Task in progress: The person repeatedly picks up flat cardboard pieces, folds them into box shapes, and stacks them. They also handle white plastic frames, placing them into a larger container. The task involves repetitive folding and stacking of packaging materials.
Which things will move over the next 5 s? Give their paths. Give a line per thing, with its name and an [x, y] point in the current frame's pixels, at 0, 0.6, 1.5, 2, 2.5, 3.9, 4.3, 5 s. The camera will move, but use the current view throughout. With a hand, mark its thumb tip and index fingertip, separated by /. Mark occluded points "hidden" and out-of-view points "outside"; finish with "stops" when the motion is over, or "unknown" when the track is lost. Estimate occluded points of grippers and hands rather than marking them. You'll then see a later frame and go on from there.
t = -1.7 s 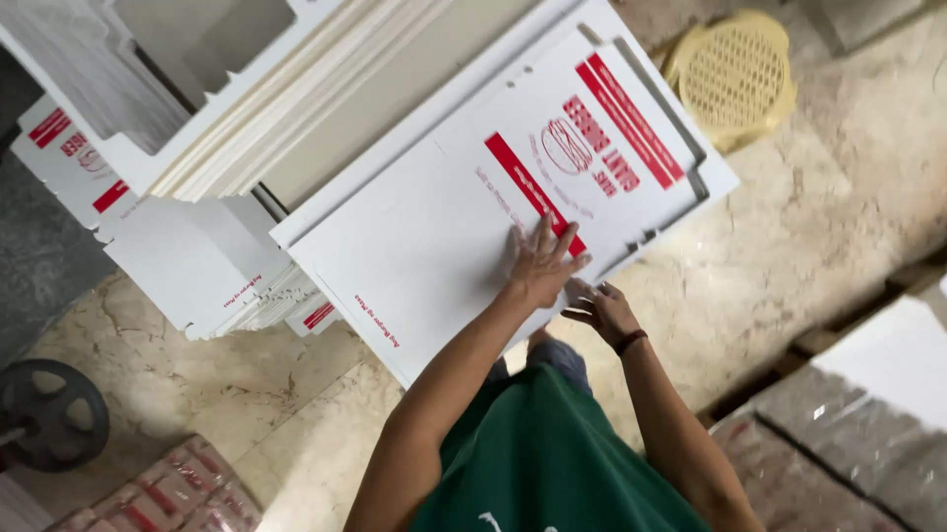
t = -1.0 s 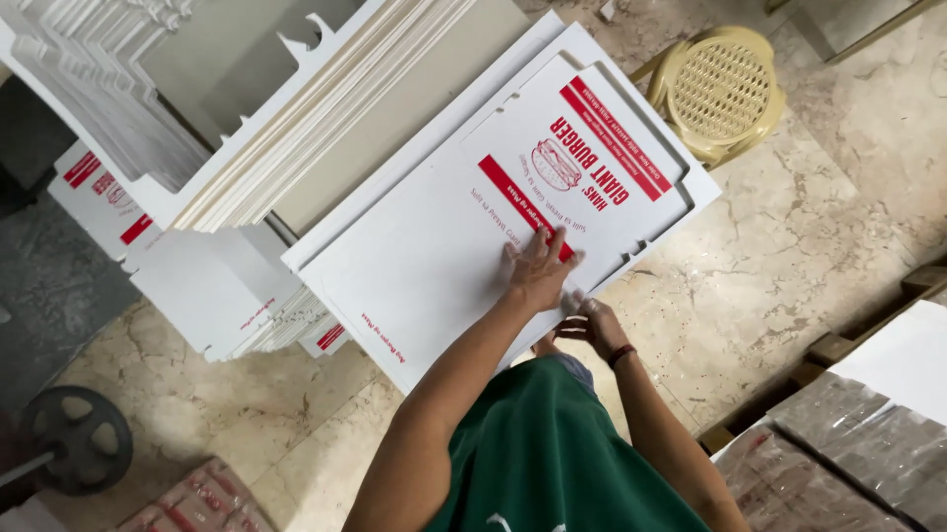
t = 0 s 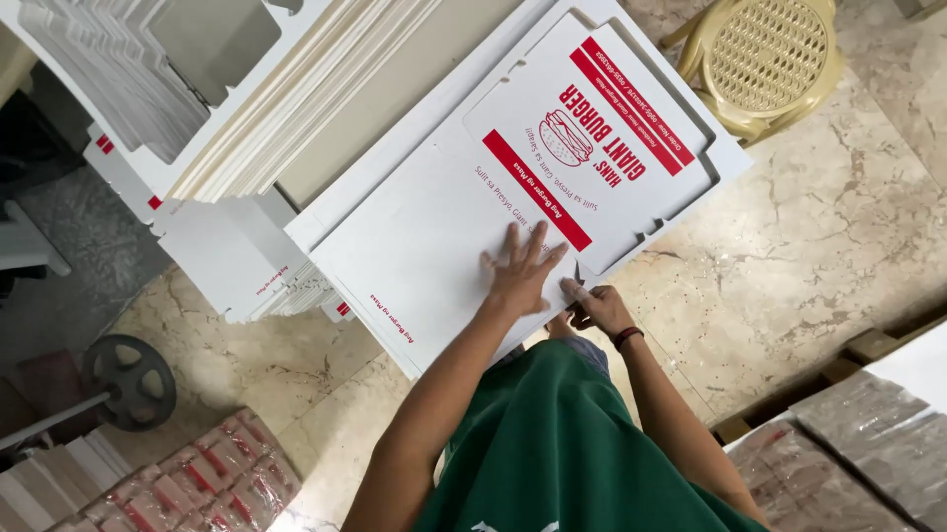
bunch of printed die-cut burger box blanks: [506, 195] [508, 201] [492, 199] [502, 209] [489, 228] [487, 228] [498, 234] [527, 255]
left hand: [545, 301]/[568, 246] [537, 297]/[562, 247] [534, 283]/[554, 244] [501, 300]/[528, 264] [432, 377]/[453, 315] [432, 354]/[457, 313] [436, 186]/[409, 143] [421, 226]/[438, 209]
right hand: [570, 283]/[574, 310] [564, 279]/[569, 312] [552, 283]/[561, 300] [580, 296]/[583, 298] [434, 381]/[445, 394] [432, 382]/[429, 393] [485, 345]/[501, 346] [550, 374]/[545, 382]

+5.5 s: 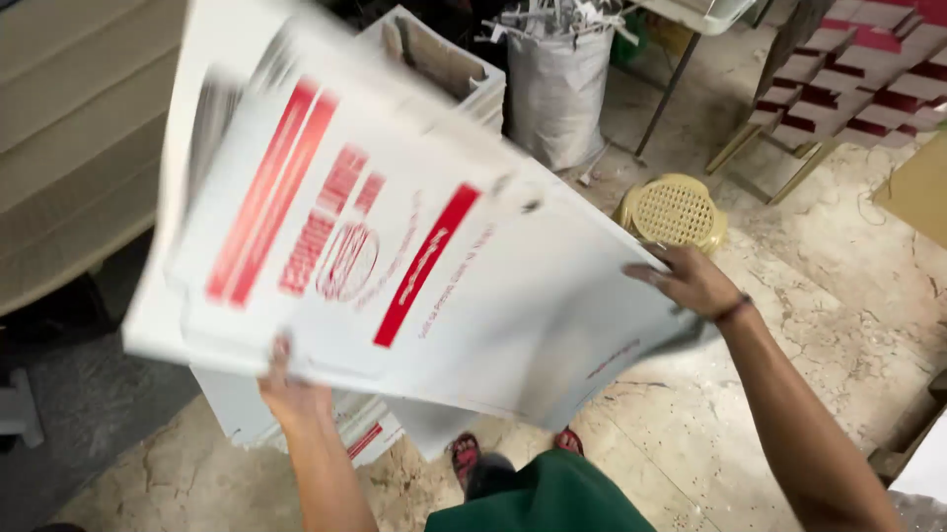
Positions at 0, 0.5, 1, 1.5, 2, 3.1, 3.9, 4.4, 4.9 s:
bunch of printed die-cut burger box blanks: [451, 273] [478, 365] [481, 332] [494, 326] [486, 323] [494, 310] [492, 297] [499, 291] [498, 292]
left hand: [281, 343]/[277, 321] [423, 498]/[411, 485] [414, 456]/[418, 450] [478, 439]/[478, 451] [605, 279]/[584, 240] [635, 290]/[608, 259] [627, 295]/[605, 269] [622, 296]/[603, 263] [615, 300]/[602, 257]
right hand: [628, 268]/[630, 266] [530, 248]/[543, 237] [536, 226]/[529, 198] [607, 259]/[617, 269] [594, 248]/[598, 252] [637, 292]/[649, 296] [631, 296]/[637, 316] [637, 283]/[642, 305] [632, 274]/[640, 300]

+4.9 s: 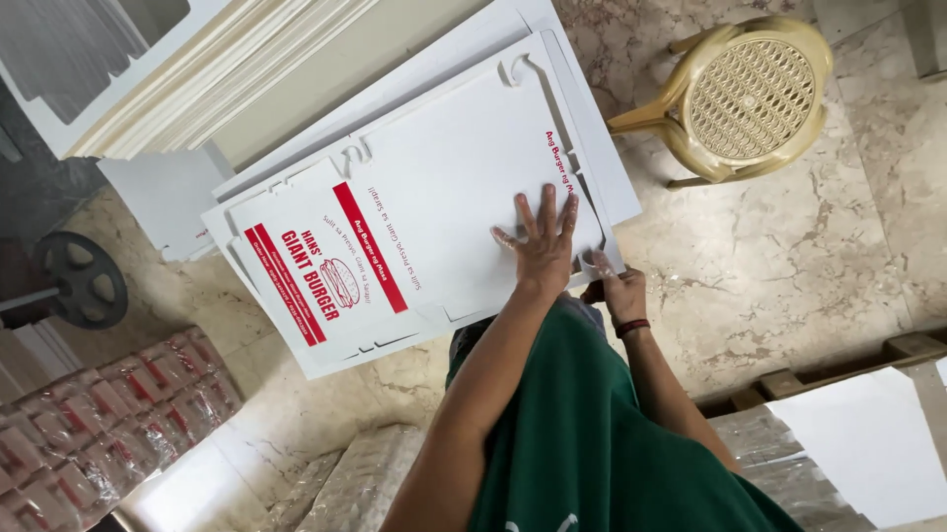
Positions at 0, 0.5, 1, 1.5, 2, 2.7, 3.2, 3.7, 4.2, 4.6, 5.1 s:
bunch of printed die-cut burger box blanks: [414, 219] [419, 227] [420, 221] [434, 227] [440, 223] [444, 218] [443, 228] [460, 226] [446, 235] [441, 239] [426, 242]
left hand: [563, 263]/[573, 200] [550, 253]/[571, 199] [453, 302]/[467, 250] [421, 320]/[447, 264] [409, 307]/[451, 260] [408, 315]/[442, 279] [430, 307]/[440, 253] [274, 328]/[232, 322] [273, 310]/[302, 291] [287, 336]/[325, 322] [301, 354]/[310, 358]
right hand: [592, 250]/[587, 282] [580, 267]/[583, 284] [531, 309]/[524, 310] [449, 318]/[447, 344] [435, 317]/[436, 346] [442, 319]/[451, 330] [443, 324]/[442, 332] [449, 324]/[458, 336] [451, 355]/[456, 329] [450, 333]/[457, 332] [601, 229]/[622, 216]

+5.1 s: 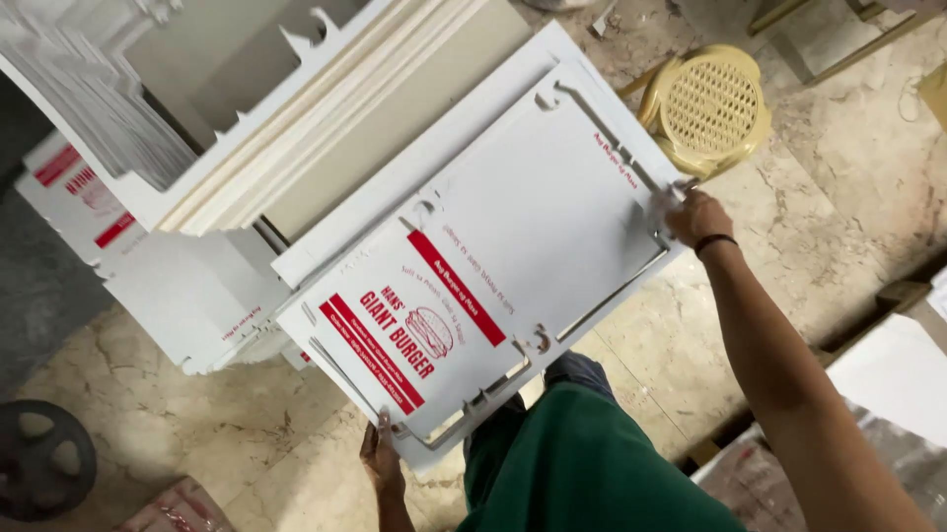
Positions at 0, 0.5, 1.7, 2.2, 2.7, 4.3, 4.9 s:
white cardboard offcut frame: [550, 352] [546, 359] [552, 265] [446, 125] outside [359, 57] hidden
left hand: [384, 415]/[392, 419] [386, 422]/[385, 429] [265, 422]/[265, 434] outside outside [315, 330]/[254, 339] [363, 388]/[351, 378]

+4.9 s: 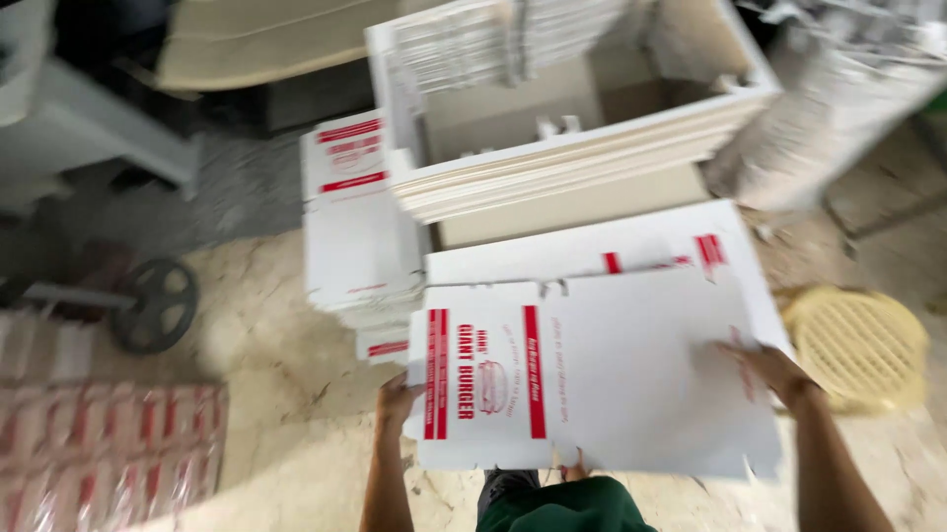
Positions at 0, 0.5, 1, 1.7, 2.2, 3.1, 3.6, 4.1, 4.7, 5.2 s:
bunch of printed die-cut burger box blanks: [584, 369] [486, 411] [346, 341] [321, 218] [373, 212] [354, 217] stops
bunch of rectangular printed cardboard sheets: [592, 257] [592, 257] [592, 257] [592, 257] [592, 257] [592, 257] [592, 257] [592, 257] [592, 257] [594, 308]
left hand: [425, 387]/[420, 375] [326, 461]/[327, 442] [210, 349]/[210, 335] [249, 121]/[266, 115] [298, 187]/[306, 168] [288, 234]/[281, 243] outside [490, 468]/[509, 479] [455, 349]/[433, 326] [465, 385]/[446, 375]
right hand: [722, 339]/[729, 369] [637, 424]/[598, 403] [387, 345]/[407, 369] [353, 275]/[355, 286] [362, 279]/[375, 288] [329, 354]/[339, 350] [325, 465]/[346, 449] outside [777, 463]/[790, 460] [779, 356]/[784, 353]

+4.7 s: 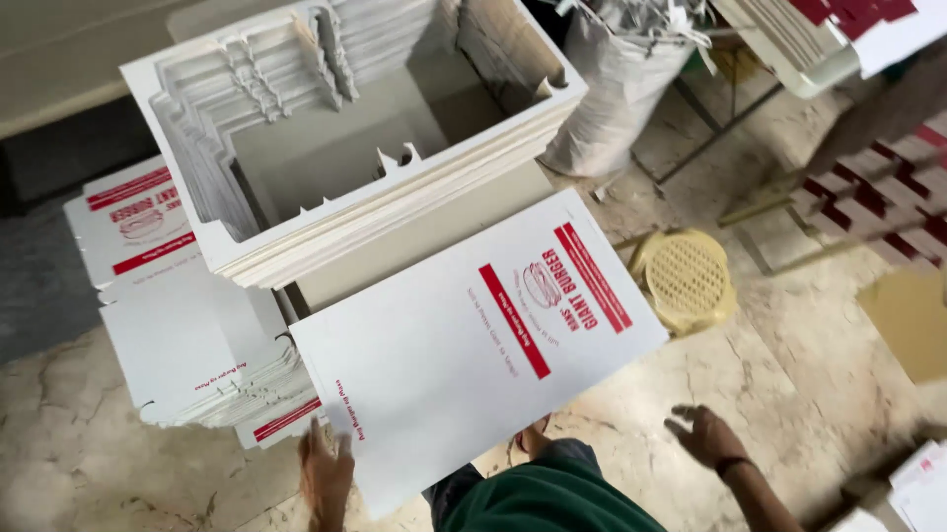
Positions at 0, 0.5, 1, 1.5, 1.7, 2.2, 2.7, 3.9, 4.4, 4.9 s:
bunch of rectangular printed cardboard sheets: [473, 343] [479, 336] [480, 341] [480, 334] [479, 333] [487, 335] [505, 334] [507, 332] [497, 339] [494, 338]
left hand: [350, 433]/[316, 414] [373, 466]/[349, 461] [387, 465]/[344, 471] [382, 456]/[332, 451] [382, 455]/[334, 449] [389, 458]/[339, 450] [564, 403]/[583, 406] [499, 406]/[493, 395] [472, 441]/[487, 423] [400, 491]/[356, 474]
right hand: [665, 419]/[673, 410] [642, 326]/[644, 320] [641, 319]/[654, 304] [643, 312]/[652, 299] [638, 297]/[651, 308] [648, 301]/[649, 304] [652, 308]/[645, 306] [700, 326]/[660, 341] [678, 307]/[656, 307] [665, 305]/[664, 303]

